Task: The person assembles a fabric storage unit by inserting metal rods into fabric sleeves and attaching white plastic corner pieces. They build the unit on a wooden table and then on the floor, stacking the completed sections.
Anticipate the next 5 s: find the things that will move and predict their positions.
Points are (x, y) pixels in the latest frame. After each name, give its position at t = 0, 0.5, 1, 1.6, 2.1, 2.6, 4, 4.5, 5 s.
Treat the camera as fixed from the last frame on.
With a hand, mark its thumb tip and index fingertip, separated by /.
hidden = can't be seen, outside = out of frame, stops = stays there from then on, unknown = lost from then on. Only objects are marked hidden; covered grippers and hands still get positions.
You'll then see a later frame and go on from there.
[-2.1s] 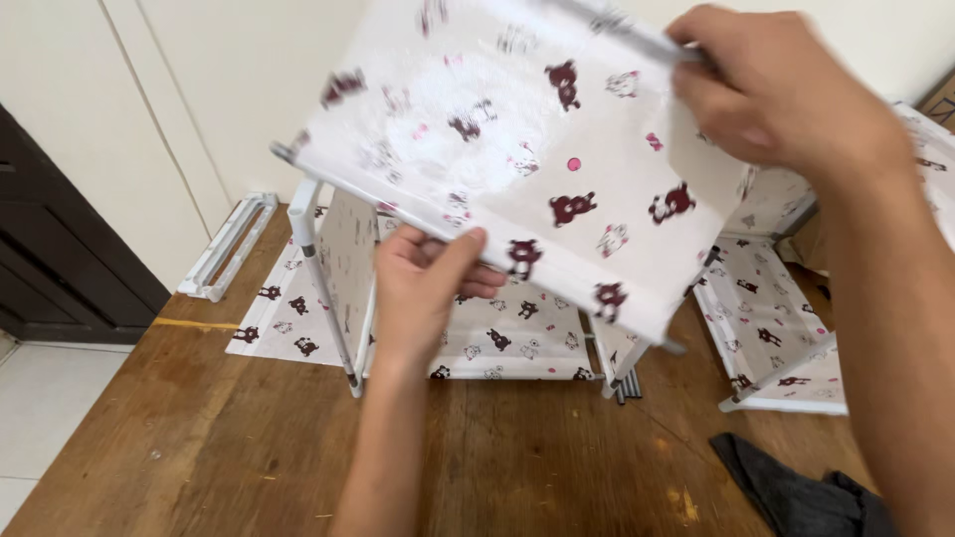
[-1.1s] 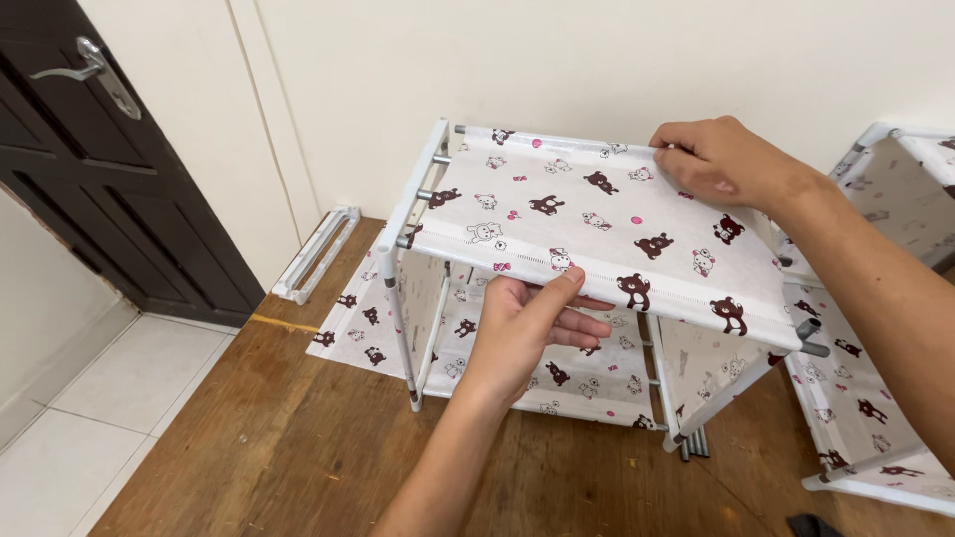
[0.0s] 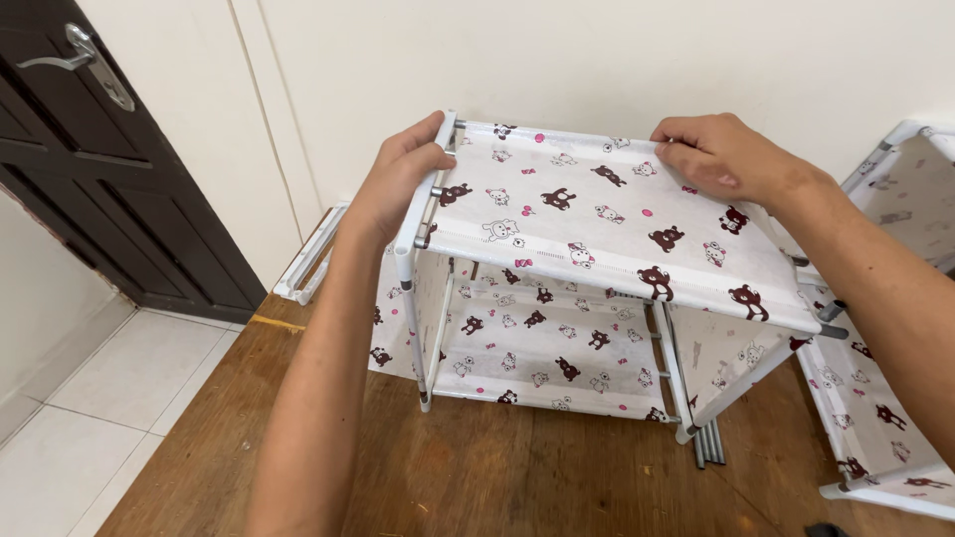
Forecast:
bear-print fabric shelf panel with metal rods: (604, 213) (606, 211) (597, 210) (602, 216) (601, 209) (598, 210) (589, 201) stops
white plastic connector bar: (322, 268) (322, 268) (322, 268) (322, 268) (322, 268) hidden (324, 253) (308, 177) (482, 172)
left hand: (446, 160)/(444, 119) (448, 161)/(444, 119) (435, 155)/(435, 120) (393, 133)/(427, 131) (433, 175)/(446, 142) (425, 205)/(446, 158) (305, 294)/(298, 288) (260, 306)/(256, 296) (411, 342)/(423, 306)
right hand: (664, 147)/(653, 158) (657, 146)/(647, 160) (660, 151)/(650, 121) (590, 279)/(553, 253) (581, 269)/(552, 245) (847, 229)/(822, 216) (318, 339)/(316, 325) (290, 270)/(277, 268) (473, 299)/(468, 235)

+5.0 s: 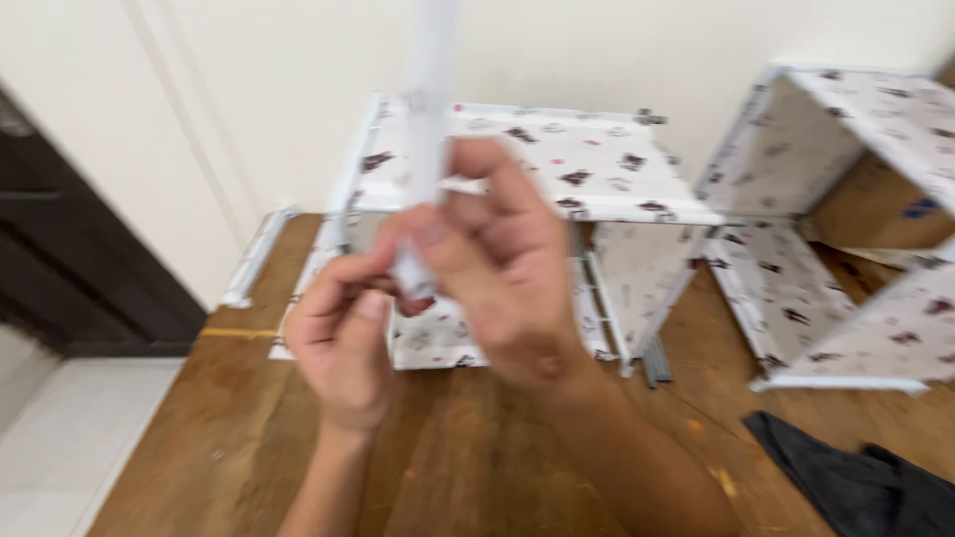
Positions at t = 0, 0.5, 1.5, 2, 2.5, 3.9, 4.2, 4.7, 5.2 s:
bear-print fabric shelf panel with metal rods: (530, 164) (525, 179) (525, 175) (521, 176) (522, 177) (514, 179) (508, 181) (505, 177) (499, 179)
white plastic connector bar: (428, 127) (936, 103) (817, 122) (806, 132) (799, 137) (763, 153) (748, 164) (751, 174) (746, 177)
left hand: (384, 290)/(391, 259) (729, 263)/(717, 257) (749, 247)/(757, 244) (748, 244)/(750, 229) (743, 236)/(746, 231) (676, 226)/(674, 211) (696, 228)/(698, 210) (706, 223)/(708, 198) (707, 224)/(707, 195)
right hand: (430, 218)/(420, 172) (888, 188)/(881, 136) (796, 195)/(781, 170) (805, 202)/(779, 174) (803, 205)/(772, 181) (773, 212)/(755, 185) (757, 211)/(751, 181) stops

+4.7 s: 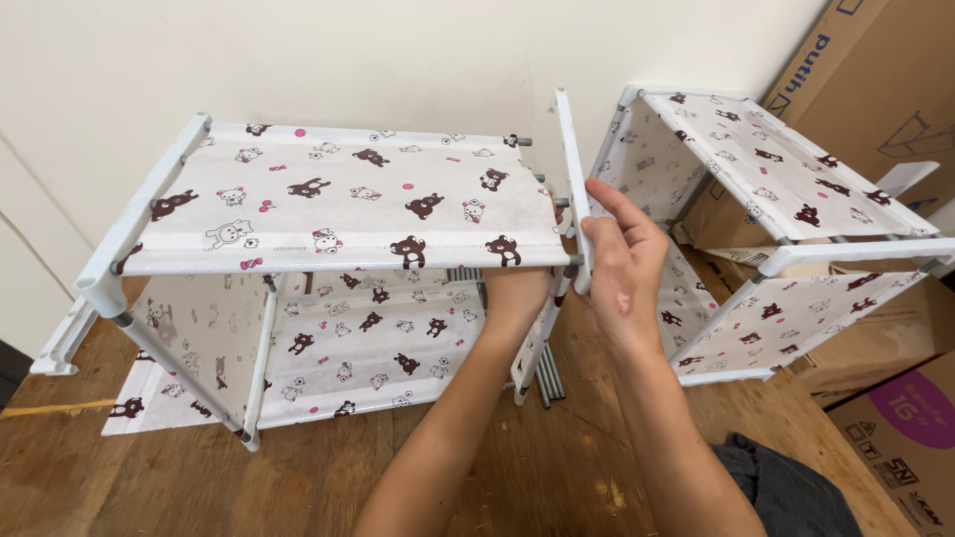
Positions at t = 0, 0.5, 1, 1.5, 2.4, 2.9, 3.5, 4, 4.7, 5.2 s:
white plastic connector bar: (575, 182) (570, 186) (575, 188) (568, 185) (568, 195) (562, 195) (569, 192) (554, 197) (553, 199) (562, 205)
right hand: (592, 220)/(584, 185) (591, 220)/(579, 185) (592, 218)/(577, 185) (586, 222)/(567, 187) (568, 171)/(554, 151) (564, 173)/(544, 152) (561, 128)/(556, 122) (542, 127)/(533, 117) (538, 133)/(524, 122) (538, 138)/(530, 126)

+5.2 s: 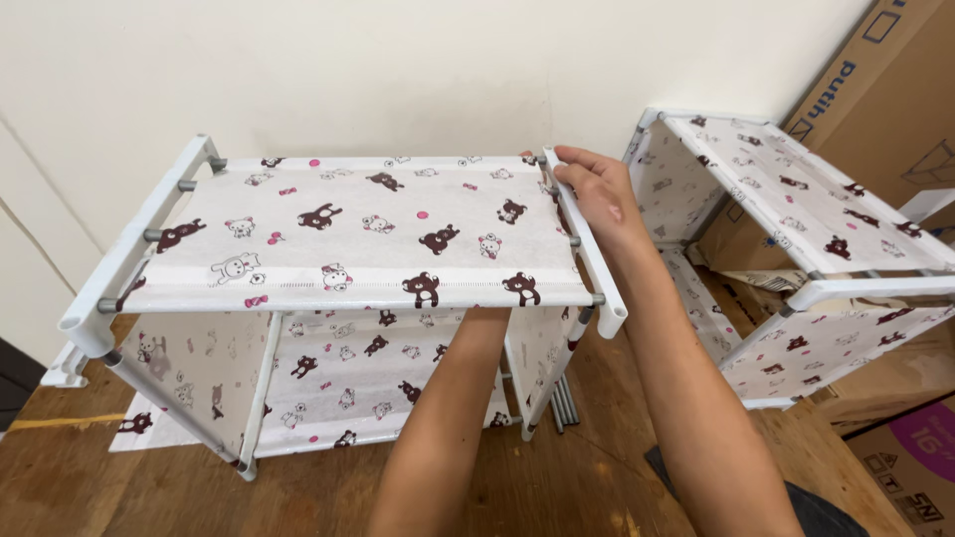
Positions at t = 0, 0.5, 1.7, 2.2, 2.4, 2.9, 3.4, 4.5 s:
bear-print fabric shelf panel with metal rods: hidden (356, 222) (351, 207) (358, 209) (356, 206) (358, 209) (361, 210) (368, 207)
white plastic connector bar: (582, 236) (574, 228) (585, 208) (580, 214) (580, 212) (579, 216) (577, 215) (585, 214)
right hand: (559, 166)/(550, 153) (558, 164)/(556, 149) (609, 231)/(583, 227) (601, 241)/(578, 234) stops

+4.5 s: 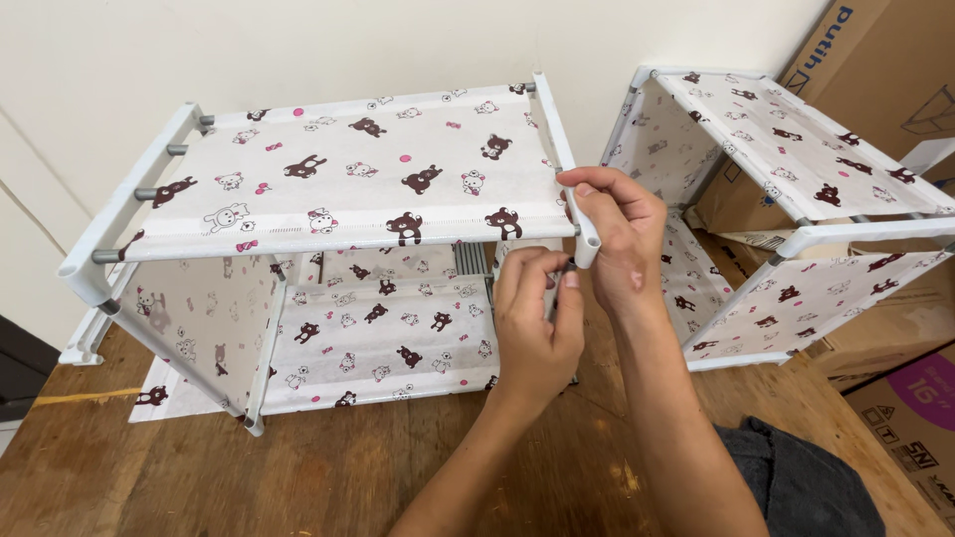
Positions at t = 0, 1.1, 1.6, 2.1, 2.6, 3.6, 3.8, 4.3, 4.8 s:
bear-print fabric shelf panel with metal rods: (355, 170) (354, 183) (351, 177) (355, 183) (355, 183) (351, 203) stops
white plastic connector bar: (564, 161) (556, 178) (554, 171) (555, 179) (559, 179) (555, 193) stops
left hand: (569, 277)/(566, 261) (569, 296)/(564, 266) (489, 208)/(492, 219) (485, 208)/(484, 221) (530, 349)/(519, 339) (502, 133)/(495, 123) (498, 132)/(490, 118) (497, 126)/(494, 113) (503, 129)/(490, 110)
right hand: (582, 187)/(563, 180) (579, 199)/(558, 194) (570, 121)/(559, 119) (523, 104)/(519, 105) (531, 100)/(526, 94) (526, 97)/(518, 91) stops

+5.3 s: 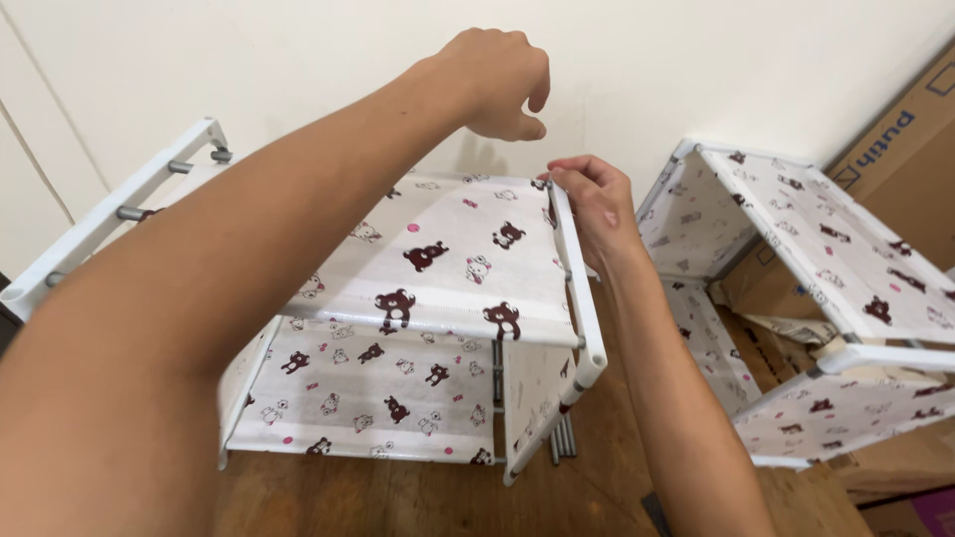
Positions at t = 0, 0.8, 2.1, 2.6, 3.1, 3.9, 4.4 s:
bear-print fabric shelf panel with metal rods: (351, 243) (356, 228) (368, 233) stops
white plastic connector bar: (575, 265) (572, 272) (592, 273) (590, 278) (590, 279) (582, 277) (584, 274)
left hand: (528, 136)/(523, 108) (538, 229)/(544, 219) (535, 226)/(544, 229) (537, 230)/(543, 232) (545, 236)/(549, 231) (537, 240)/(535, 225) (533, 237)/(538, 228)
right hand: (558, 171)/(553, 170) (567, 212)/(566, 195) (576, 215)/(570, 180) (578, 223)/(572, 181) (585, 220)/(583, 181) (583, 236)/(602, 203) (586, 229)/(567, 216)

